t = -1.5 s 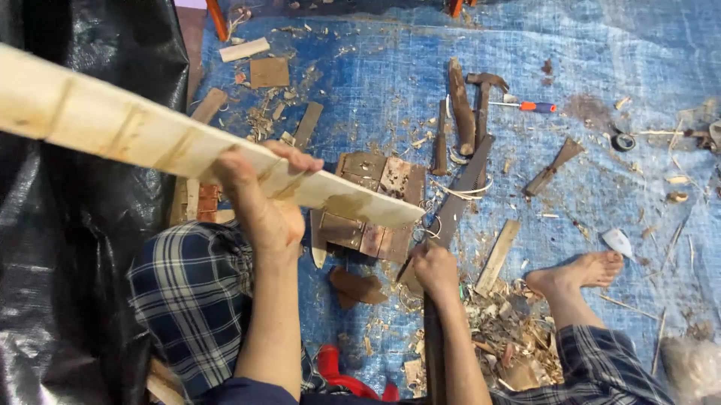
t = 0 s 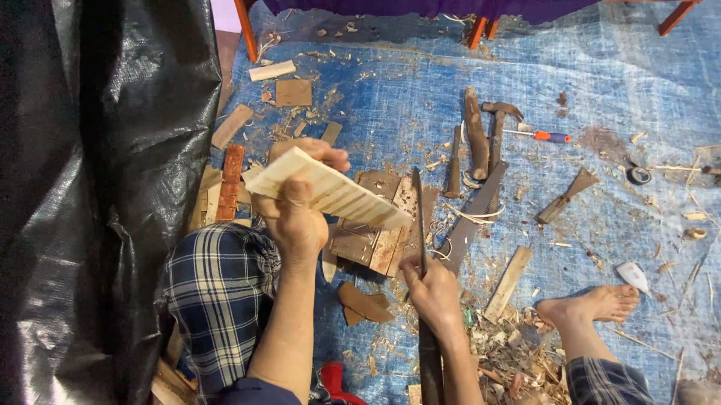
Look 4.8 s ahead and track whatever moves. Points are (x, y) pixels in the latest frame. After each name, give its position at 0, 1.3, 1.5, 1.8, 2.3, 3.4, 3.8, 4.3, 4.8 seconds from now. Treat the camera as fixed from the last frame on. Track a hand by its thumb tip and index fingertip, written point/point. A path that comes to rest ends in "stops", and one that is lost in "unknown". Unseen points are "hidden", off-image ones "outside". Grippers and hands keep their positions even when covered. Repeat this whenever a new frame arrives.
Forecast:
pale wooden board: (327, 194) (332, 224) (332, 224) (328, 222) (324, 217) (322, 223) stops
long-handled machete knife: (422, 253) (362, 273) (358, 273) (359, 269) (354, 280) (352, 270) (349, 286) (357, 273) (363, 272)
left hand: (302, 181)/(317, 152) (303, 236)/(309, 221) (300, 237)/(306, 220) (299, 234)/(306, 215) (284, 230)/(309, 213) (278, 219)/(294, 219) (281, 223)/(291, 221) (277, 222)/(291, 222) (282, 223)/(298, 220)
right hand: (405, 268)/(403, 271) (361, 293)/(352, 279) (356, 301)/(347, 284) (356, 296)/(351, 277) (355, 311)/(343, 290) (352, 301)/(340, 278) (345, 310)/(337, 293) (357, 298)/(345, 278) (358, 300)/(345, 279)

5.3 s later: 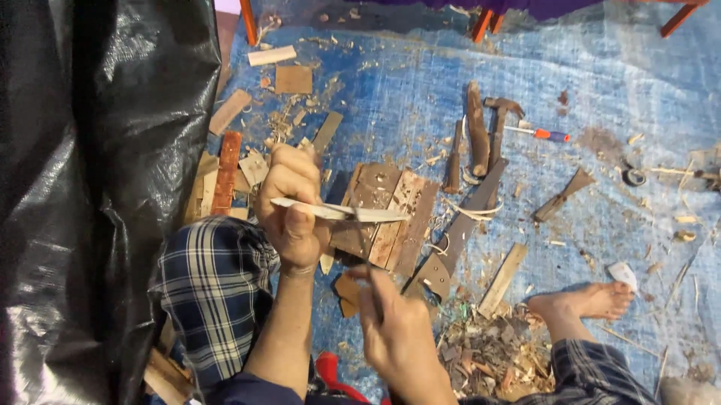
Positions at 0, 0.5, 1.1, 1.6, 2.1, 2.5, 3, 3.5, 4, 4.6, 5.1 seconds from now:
pale wooden board: (337, 211) (335, 213) (329, 212) (328, 207) (332, 208) (331, 204) (329, 199) (331, 197) (335, 197) (336, 201) (371, 198)
long-handled machete knife: (370, 268) (366, 281) (367, 262) (366, 254) (377, 242) (370, 242) (383, 230) (385, 228) (369, 248) (367, 255) (403, 240)
left hand: (302, 210)/(313, 208) (305, 212)/(315, 209) (286, 213)/(303, 208) (278, 212)/(291, 198) (284, 213)/(296, 197) (280, 209)/(294, 198) (266, 200)/(293, 193) (265, 197)/(291, 192) (291, 198)/(305, 186) (289, 204)/(305, 189) (349, 199)/(352, 195)
right hand: (366, 295)/(352, 272) (365, 314)/(348, 287) (367, 297)/(353, 272) (366, 285)/(356, 264) (374, 269)/(365, 253) (372, 279)/(364, 259) (378, 259)/(372, 248) (382, 255)/(375, 247) (370, 281)/(365, 251) (368, 288)/(360, 259) (393, 265)/(385, 250)

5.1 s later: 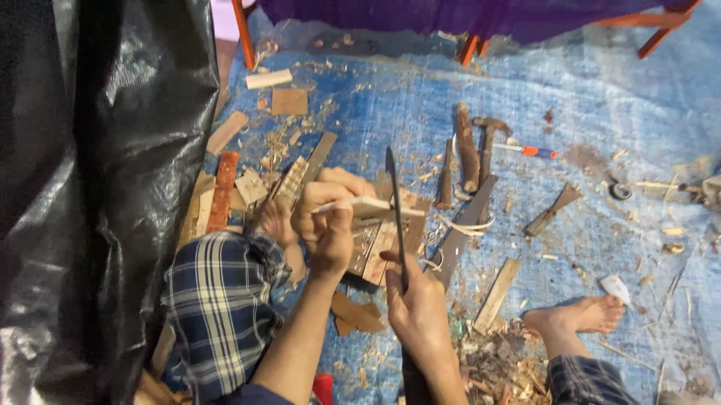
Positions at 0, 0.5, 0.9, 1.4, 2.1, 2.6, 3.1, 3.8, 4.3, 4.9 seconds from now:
pale wooden board: (367, 207) (378, 218) (385, 213) (388, 201) (373, 197) (364, 187) (352, 178) (328, 165) (325, 166) (320, 166)
long-handled machete knife: (401, 247) (388, 267) (387, 264) (381, 261) (395, 230) (410, 224) (400, 225) (382, 229) (383, 229) (376, 226)
left hand: (345, 208)/(348, 204) (366, 220)/(364, 219) (359, 215)/(358, 212) (350, 198)/(348, 197) (332, 183)/(328, 188) (365, 180)/(354, 156) (377, 185)/(385, 172) (343, 168)/(363, 169) (343, 173)/(355, 176) (337, 170)/(357, 172)
right hand: (391, 272)/(383, 258) (384, 305)/(374, 270) (383, 300)/(377, 264) (378, 292)/(366, 263) (392, 255)/(387, 242) (401, 252)/(392, 239) (394, 252)/(386, 240) (381, 255)/(370, 244) (382, 254)/(372, 245) (376, 255)/(365, 244)

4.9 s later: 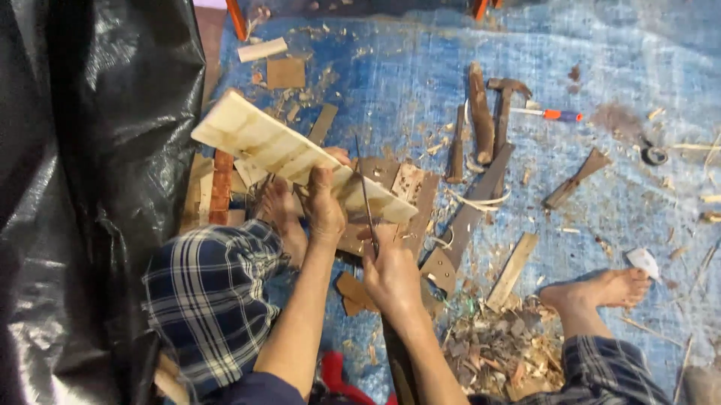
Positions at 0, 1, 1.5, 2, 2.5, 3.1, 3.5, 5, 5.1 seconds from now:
pale wooden board: (304, 161) (315, 160) (325, 163) (326, 166) (325, 163) (321, 152) (322, 162) (319, 157) (316, 157)
long-handled machete knife: (370, 220) (391, 226) (400, 228) (396, 230) (394, 226) (393, 219) (391, 231) stops
left hand: (322, 165)/(346, 165) (347, 177)/(362, 174) (357, 172)/(353, 159) (359, 179)/(358, 164) (357, 178)/(366, 167) (363, 171)/(364, 156) (353, 178)/(369, 166) (348, 178)/(372, 165) (344, 177)/(363, 156)
right hand: (370, 251)/(358, 239) (384, 250)/(370, 241) (388, 253)/(375, 242) (387, 256)/(375, 244) (387, 255)/(375, 244) (386, 254)/(372, 243) (382, 257)/(374, 245) (383, 260)/(367, 250) (386, 256)/(372, 248)

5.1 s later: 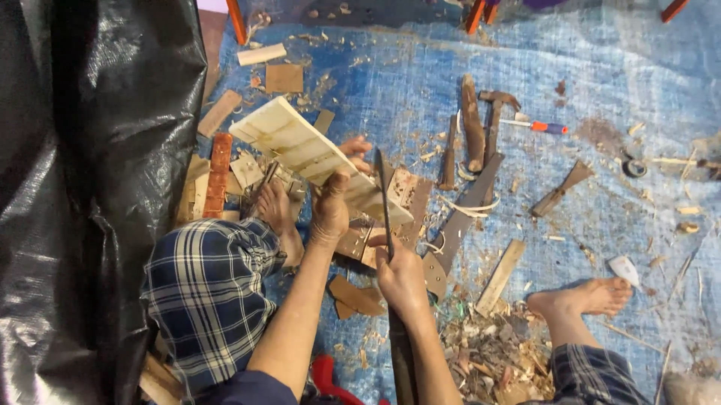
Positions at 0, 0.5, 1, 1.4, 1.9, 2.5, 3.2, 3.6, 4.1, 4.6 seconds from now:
pale wooden board: (317, 155) (318, 150) (306, 167) (313, 181) (313, 183) (309, 183) (312, 182) (308, 182) stops
long-handled machete knife: (388, 227) (420, 227) (400, 222) (369, 221) (362, 225) (357, 232) (364, 223) stops
left hand: (343, 175)/(362, 155) (334, 159)/(349, 136) (286, 157)/(316, 132) (305, 166)/(338, 162) (305, 164)/(328, 165) (300, 164)/(326, 163) (294, 165)/(323, 170) (286, 163)/(320, 168) (282, 167)/(309, 163) (283, 169)/(312, 165)
right hand: (382, 255)/(368, 247) (402, 238)/(400, 236) (389, 245)/(382, 240) (362, 244)/(356, 242) (356, 247)/(350, 246) (352, 252)/(343, 249) (362, 247)/(361, 249) (358, 246)/(353, 250) (353, 253)/(350, 251) (358, 247)/(352, 248)

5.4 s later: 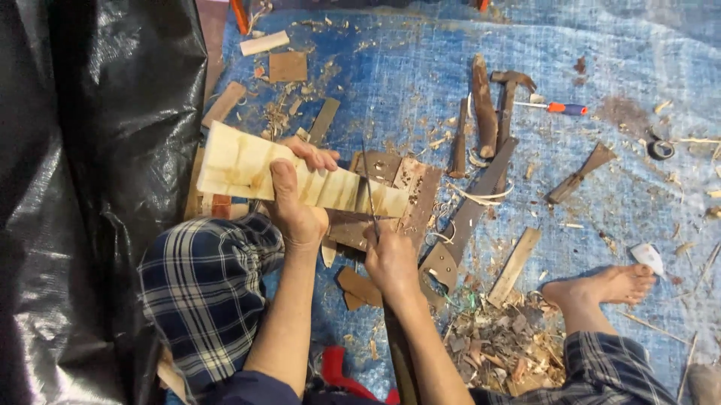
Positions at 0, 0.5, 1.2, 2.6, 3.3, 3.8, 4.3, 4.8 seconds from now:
long-handled machete knife: (373, 214) (370, 215) (363, 218) (365, 232) (370, 231) (372, 228) (368, 230) (376, 228)
left hand: (267, 164)/(303, 158) (268, 164)/(301, 157) (268, 166)/(304, 158) (274, 179)/(326, 177) (261, 175)/(310, 176) (259, 178)/(307, 173) (268, 198)/(310, 167) (262, 181)/(311, 173)
right hand: (370, 233)/(367, 237) (367, 236)/(359, 239) (359, 242)/(353, 242) (366, 255)/(360, 254) (368, 255)/(360, 256) (371, 254)/(365, 254) (361, 254)/(364, 257) (373, 258)/(378, 259)

